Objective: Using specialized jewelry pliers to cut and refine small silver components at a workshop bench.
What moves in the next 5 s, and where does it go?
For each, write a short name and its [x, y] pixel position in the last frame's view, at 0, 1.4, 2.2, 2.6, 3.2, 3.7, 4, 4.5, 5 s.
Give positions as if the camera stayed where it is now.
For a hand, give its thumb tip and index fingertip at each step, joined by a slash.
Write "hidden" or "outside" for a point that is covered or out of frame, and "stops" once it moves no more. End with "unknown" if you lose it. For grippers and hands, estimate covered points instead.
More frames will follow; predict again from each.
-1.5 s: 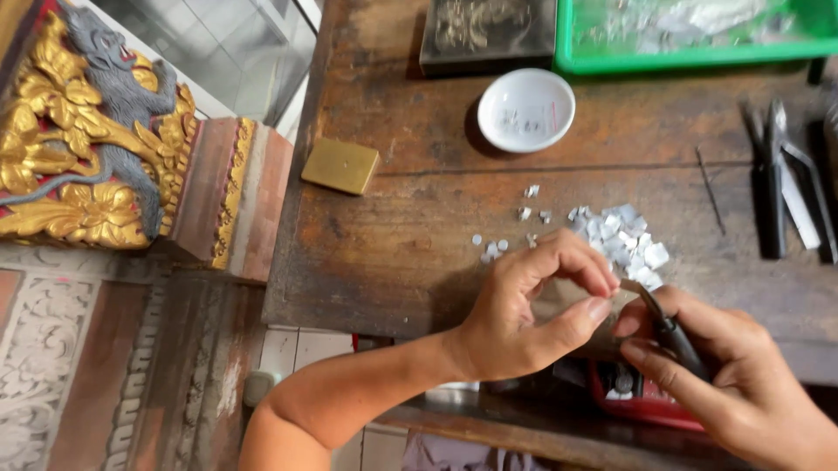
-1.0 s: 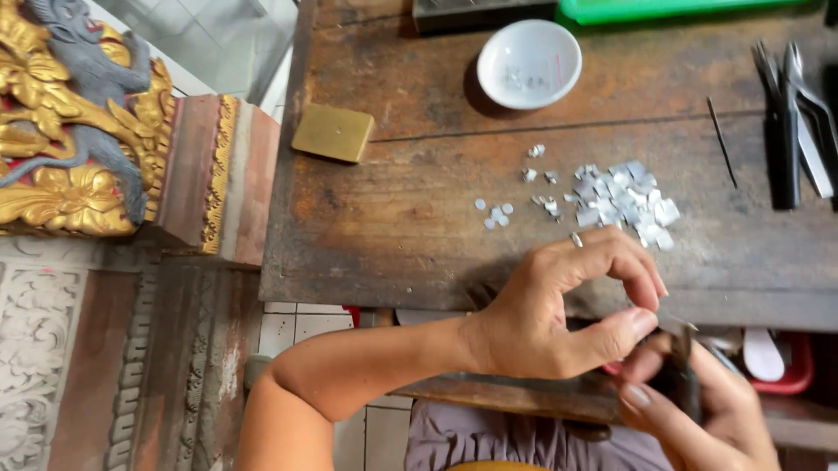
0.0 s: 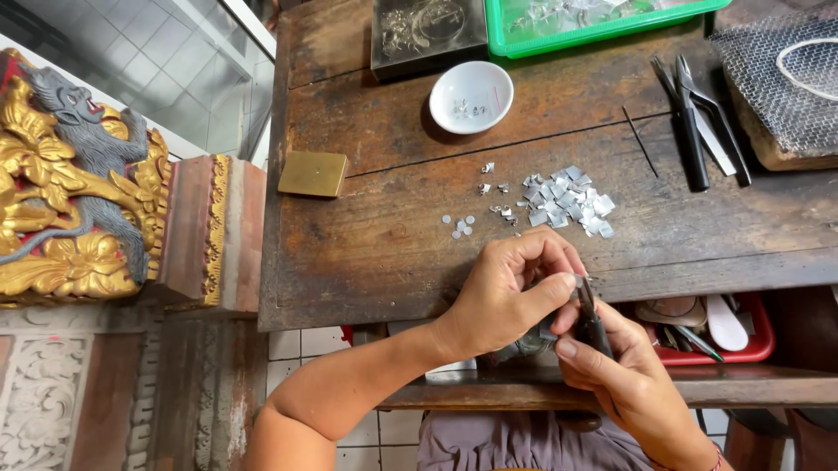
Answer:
right hand: [560, 344]/[561, 334] [561, 352]/[551, 330] [554, 338]/[552, 325] [553, 338]/[545, 305] [553, 340]/[551, 334] [552, 340]/[551, 336] [552, 339]/[553, 337] [561, 334]/[563, 330] [559, 337]/[560, 328]

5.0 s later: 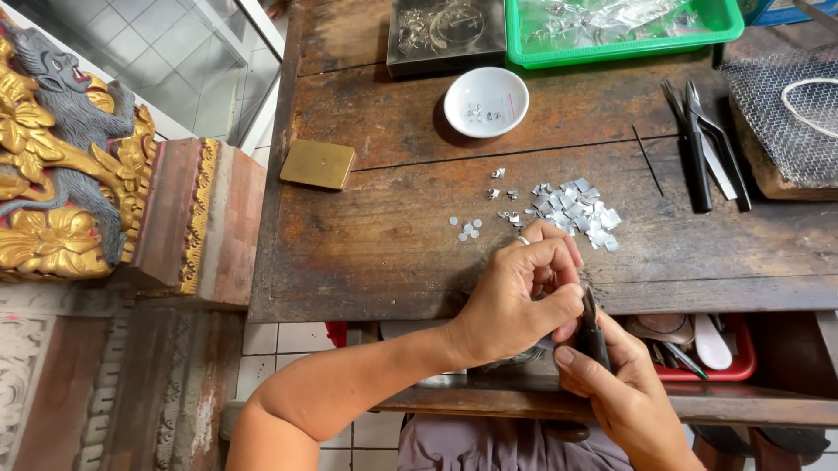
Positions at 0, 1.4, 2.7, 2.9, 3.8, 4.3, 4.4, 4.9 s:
left hand: [577, 294]/[567, 301] [573, 310]/[562, 310] [583, 299]/[572, 308] [583, 301]/[572, 312] stops
right hand: [560, 354]/[561, 345] [564, 367]/[567, 364] [565, 353]/[557, 312] [563, 355]/[561, 343] [559, 357]/[552, 341] [560, 355]/[551, 336] [559, 354]/[553, 332] [559, 353]/[550, 320]

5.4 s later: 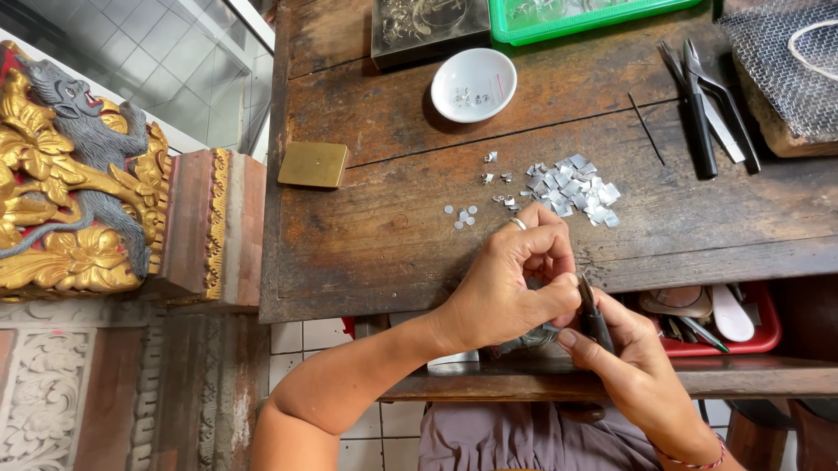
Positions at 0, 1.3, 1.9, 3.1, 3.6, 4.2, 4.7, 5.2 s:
small silver sheet piece: [577, 276] [587, 281] [586, 275] [582, 281] [583, 279] [595, 269] [591, 274] [592, 286]
left hand: [570, 288]/[559, 293] [581, 285]/[570, 294] [580, 277]/[566, 290] [570, 286]/[562, 294] [577, 281]/[565, 290] [592, 279]/[584, 273] [589, 279]/[576, 290] [582, 292]/[573, 302]
right hand: [561, 335]/[558, 329] [565, 333]/[558, 301] [564, 334]/[565, 331] [561, 338]/[547, 298] [563, 338]/[561, 332] [572, 328]/[571, 313] [569, 338]/[570, 330] [569, 345]/[562, 320]

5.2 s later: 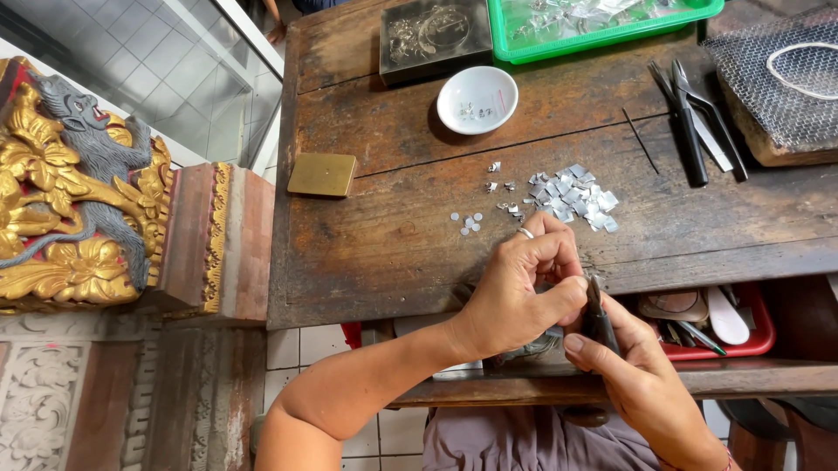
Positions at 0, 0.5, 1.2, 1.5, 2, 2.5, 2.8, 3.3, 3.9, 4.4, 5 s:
black-handled jewelry snips: [598, 323] [599, 325] [596, 322] [598, 320] [613, 310] [607, 311] [606, 312] [634, 332] [638, 332] [631, 325] [619, 321]
small silver sheet piece: [588, 279] [587, 278] [585, 277] [583, 273] [576, 251] [570, 232] [573, 236] [585, 252] [601, 274] [608, 280] [606, 278]
left hand: [578, 286]/[571, 293] [577, 288]/[567, 296] [576, 281]/[569, 291] [576, 281]/[566, 291] [563, 254]/[541, 259] [563, 239]/[546, 222] [570, 250]/[548, 227] [585, 263]/[581, 251] [595, 283]/[593, 271] [605, 296]/[602, 275] [594, 299]/[594, 285]
right hand: [567, 340]/[560, 317] [567, 342]/[565, 332] [565, 336]/[553, 308] [565, 336]/[561, 326] [580, 327]/[578, 314] [575, 327]/[575, 317] [573, 328]/[573, 318] [603, 330]/[602, 313] [621, 319]/[627, 301] [617, 318]/[621, 294] [585, 337]/[574, 294]

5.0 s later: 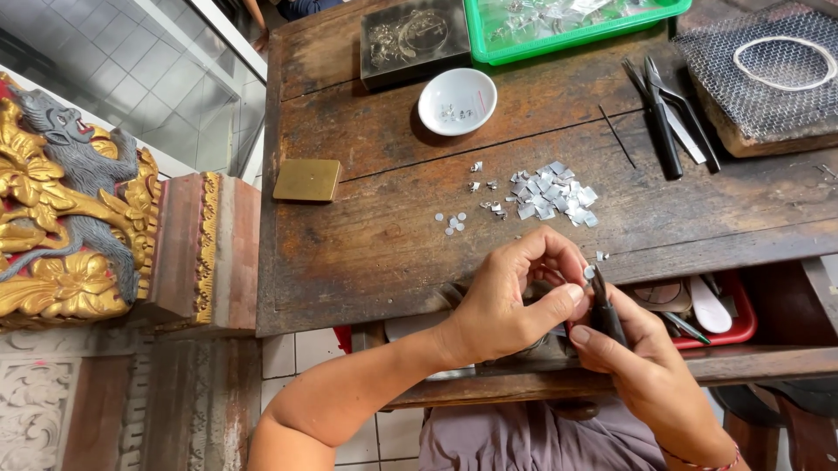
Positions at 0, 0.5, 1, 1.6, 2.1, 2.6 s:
black-handled jewelry snips: [605, 315] [593, 322] stops
small silver sheet piece: [589, 272] [574, 279] [562, 276] stops
left hand: [578, 293]/[577, 279] [570, 289]/[568, 288] [562, 282]/[549, 291] stops
right hand: [573, 331]/[561, 290] [560, 336]/[557, 328] [555, 335]/[540, 308] [553, 334]/[545, 319] [557, 335]/[549, 326] [556, 336]/[542, 304]

